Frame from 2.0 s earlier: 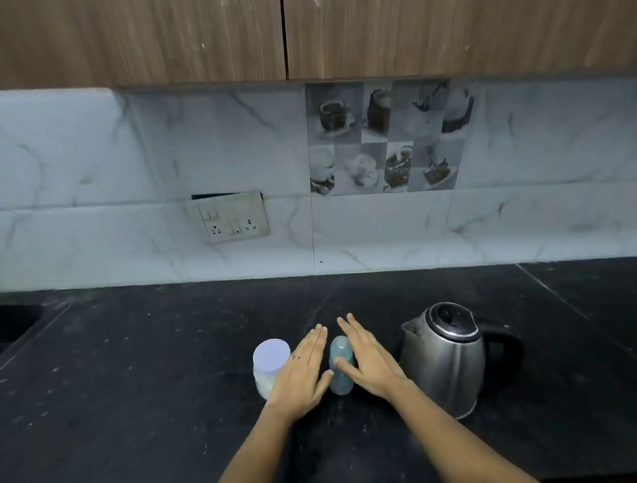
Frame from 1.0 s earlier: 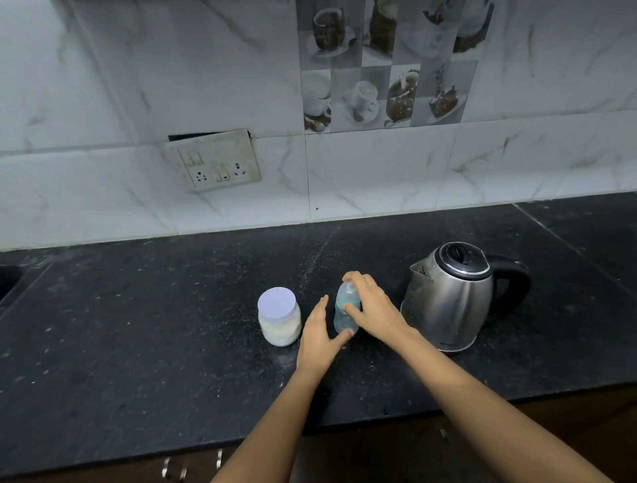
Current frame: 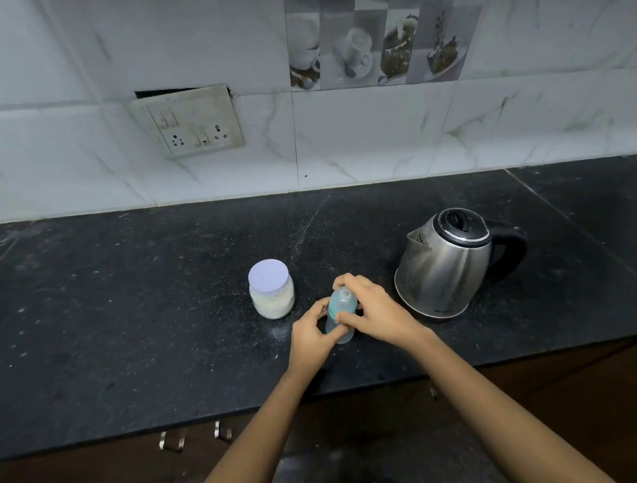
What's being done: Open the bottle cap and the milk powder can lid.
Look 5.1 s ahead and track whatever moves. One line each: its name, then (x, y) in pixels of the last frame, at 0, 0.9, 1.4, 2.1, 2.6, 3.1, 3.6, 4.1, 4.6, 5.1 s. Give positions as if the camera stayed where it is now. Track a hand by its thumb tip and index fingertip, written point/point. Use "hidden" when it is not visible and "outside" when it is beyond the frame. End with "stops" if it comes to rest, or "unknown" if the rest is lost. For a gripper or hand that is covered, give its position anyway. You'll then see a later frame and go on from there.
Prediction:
clear bottle cap: (343, 300) (393, 333) (391, 340) stops
teal bottle ring with nipple: (342, 307) (342, 309) (342, 308) (342, 306) (342, 306) (348, 289) (401, 317) (396, 330) (392, 332) (388, 335)
milk powder jar: (273, 296) (273, 296) (273, 296) (273, 296) (273, 296) (273, 296) (273, 296) (273, 296) (273, 296) (252, 342)
lavender jar lid: (269, 275) (269, 275) (269, 275) (269, 275) (269, 275) (269, 275) (269, 275) (269, 275) (269, 275) (248, 318)
left hand: (351, 322)/(342, 301) (350, 326)/(338, 299) (354, 335)/(338, 300) (349, 330)/(340, 298) (349, 332)/(338, 300) (350, 332)/(338, 302) (347, 340)/(336, 305) (339, 343)/(319, 308) (276, 327)/(248, 307) (279, 353)/(234, 314)
right hand: (339, 315)/(335, 291) (385, 353)/(404, 330) (368, 329)/(392, 304) (354, 311)/(355, 282) (348, 322)/(345, 286) (345, 310)/(347, 279) (401, 334)/(387, 302) (394, 352)/(379, 308) (279, 297)/(279, 246) (240, 342)/(241, 300)

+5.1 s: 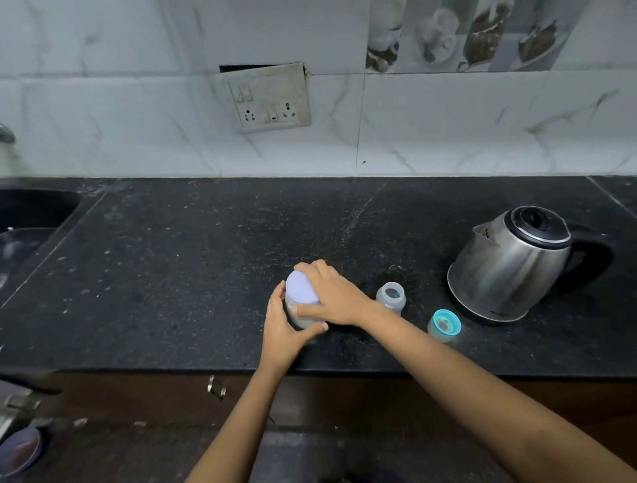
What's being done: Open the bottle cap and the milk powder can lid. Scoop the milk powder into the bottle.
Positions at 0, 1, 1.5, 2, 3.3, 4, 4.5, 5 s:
lavender jar lid: (302, 287) (310, 306) (305, 278) (328, 269) stops
mint measuring scoop: hidden hidden hidden (314, 295) hidden hidden (323, 286) (319, 285)
left hand: (327, 324)/(288, 281) (329, 322)/(310, 289) (330, 322)/(305, 281) stops
right hand: (293, 307)/(296, 269) (310, 315)/(298, 311) (318, 295)/(282, 271) (320, 286)/(338, 258) (308, 292)/(313, 300) (302, 283)/(297, 288) (333, 275)/(333, 282) (342, 270)/(338, 273)

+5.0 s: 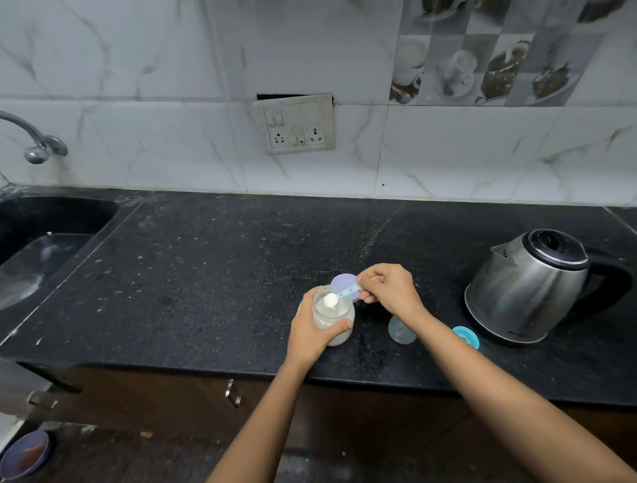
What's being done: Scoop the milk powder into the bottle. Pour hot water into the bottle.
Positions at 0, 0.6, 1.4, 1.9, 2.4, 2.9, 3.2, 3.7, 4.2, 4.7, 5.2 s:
clear baby bottle: (403, 328) (403, 328) (409, 321) (408, 319) (407, 320) (409, 319) (410, 317) (410, 317) (410, 317) (410, 317) (417, 314)
mint measuring scoop: (341, 295) (429, 286) (423, 303) (413, 306) (415, 304) (422, 305) (421, 305) (400, 280) (339, 308) stops
left hand: (352, 324)/(328, 288) (416, 323)/(385, 271) (422, 328)/(413, 301) (419, 330)/(413, 302) (418, 331)/(411, 301) (420, 331)/(412, 301) (421, 331)/(414, 301) (411, 345)/(385, 308) (401, 347)/(384, 322) (418, 336)/(396, 299) (425, 326)/(413, 302)
right hand: (364, 281)/(360, 284) (457, 278)/(454, 279) (437, 297)/(435, 297) (423, 309)/(414, 306) (423, 299)/(417, 301) (439, 301)/(432, 296) (440, 307)/(432, 301) (429, 273)/(426, 266) (347, 293)/(344, 295) (497, 250)/(490, 248) (595, 252)/(593, 260)

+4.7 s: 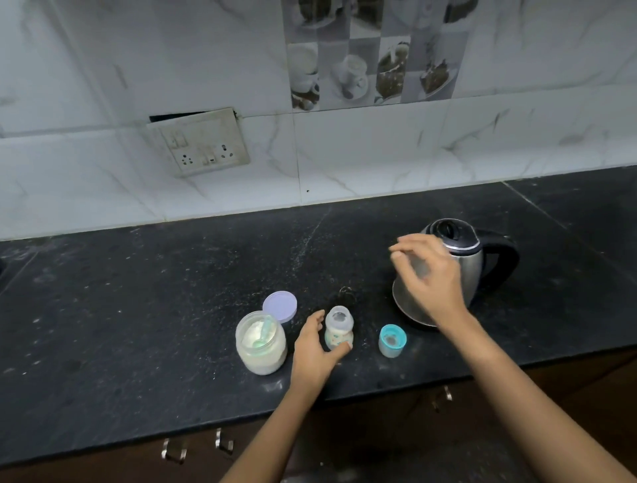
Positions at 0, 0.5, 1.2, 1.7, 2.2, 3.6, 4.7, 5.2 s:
clear baby bottle: (338, 330) (344, 324) (345, 290) (330, 294) (323, 303) stops
steel electric kettle: (453, 269) (439, 273) (420, 270) (400, 271) (392, 274) stops
left hand: (349, 345)/(325, 311) (355, 332)/(339, 311) (358, 303)/(342, 280) (344, 307)/(327, 284) (336, 316)/(321, 292) (332, 318)/(313, 296) stops
right hand: (397, 251)/(393, 250) (485, 234)/(485, 241) (448, 227)/(458, 236) (398, 229)/(416, 229) (371, 238)/(396, 235) stops

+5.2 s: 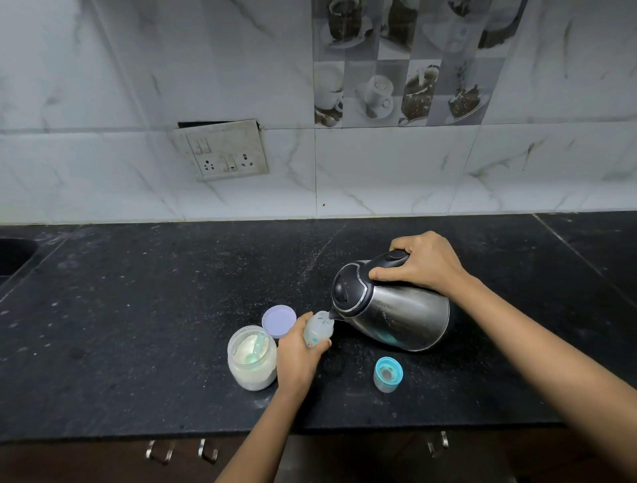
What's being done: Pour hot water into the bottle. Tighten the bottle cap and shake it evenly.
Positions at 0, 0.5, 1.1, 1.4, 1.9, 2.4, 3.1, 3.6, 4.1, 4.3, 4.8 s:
clear baby bottle: (317, 330) (319, 330) (321, 332) (330, 331) (341, 337) (335, 347) (333, 350) (333, 350) (333, 350) (331, 355) (331, 357)
clear bottle cap: (386, 381) (386, 381) (386, 381) (386, 381) (386, 381) (386, 381) (386, 381) (373, 376) stops
teal bottle ring with nipple: (388, 371) (388, 371) (388, 371) (388, 371) (388, 371) (388, 371) (388, 371) (386, 359) (351, 330) (333, 336) (335, 342)
steel electric kettle: (392, 305) (397, 306) (394, 307) (403, 306) (426, 304) (444, 308) stops
left hand: (329, 343)/(314, 315) (331, 343)/(316, 316) (335, 345)/(317, 318) (341, 344)/(327, 316) (353, 345)/(338, 320) (347, 355)/(333, 331) (367, 406)/(358, 374) (387, 390)/(377, 360) (361, 394)/(331, 366) (348, 368)/(322, 332) (343, 362)/(331, 336)
right hand: (370, 271)/(401, 268) (380, 270)/(408, 269) (377, 275)/(406, 274) (394, 271)/(421, 273) (457, 262)/(464, 272) (503, 264)/(497, 286) (375, 392)/(394, 346) (375, 378)/(383, 347) (354, 349)/(338, 319) (341, 342)/(323, 326) (348, 338)/(325, 343)

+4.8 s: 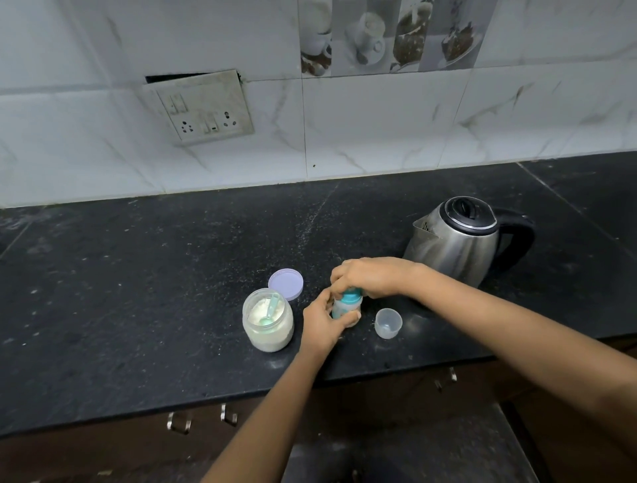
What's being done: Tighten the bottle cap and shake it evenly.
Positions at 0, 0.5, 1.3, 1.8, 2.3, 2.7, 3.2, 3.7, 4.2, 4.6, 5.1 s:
clear bottle cap: (387, 324) (387, 324) (387, 324) (387, 324) (387, 324) (387, 324) (387, 324) (387, 324) (373, 274) (347, 290) (343, 284)
right hand: (363, 291)/(340, 298) (366, 298)/(335, 292) (365, 294)/(345, 303) (330, 302)/(359, 286) (341, 303)/(343, 283) (354, 307)/(342, 289) (336, 295)/(356, 286) (377, 351)/(396, 308) (381, 288)/(363, 250) (353, 296)/(332, 284) (331, 283)/(351, 274)

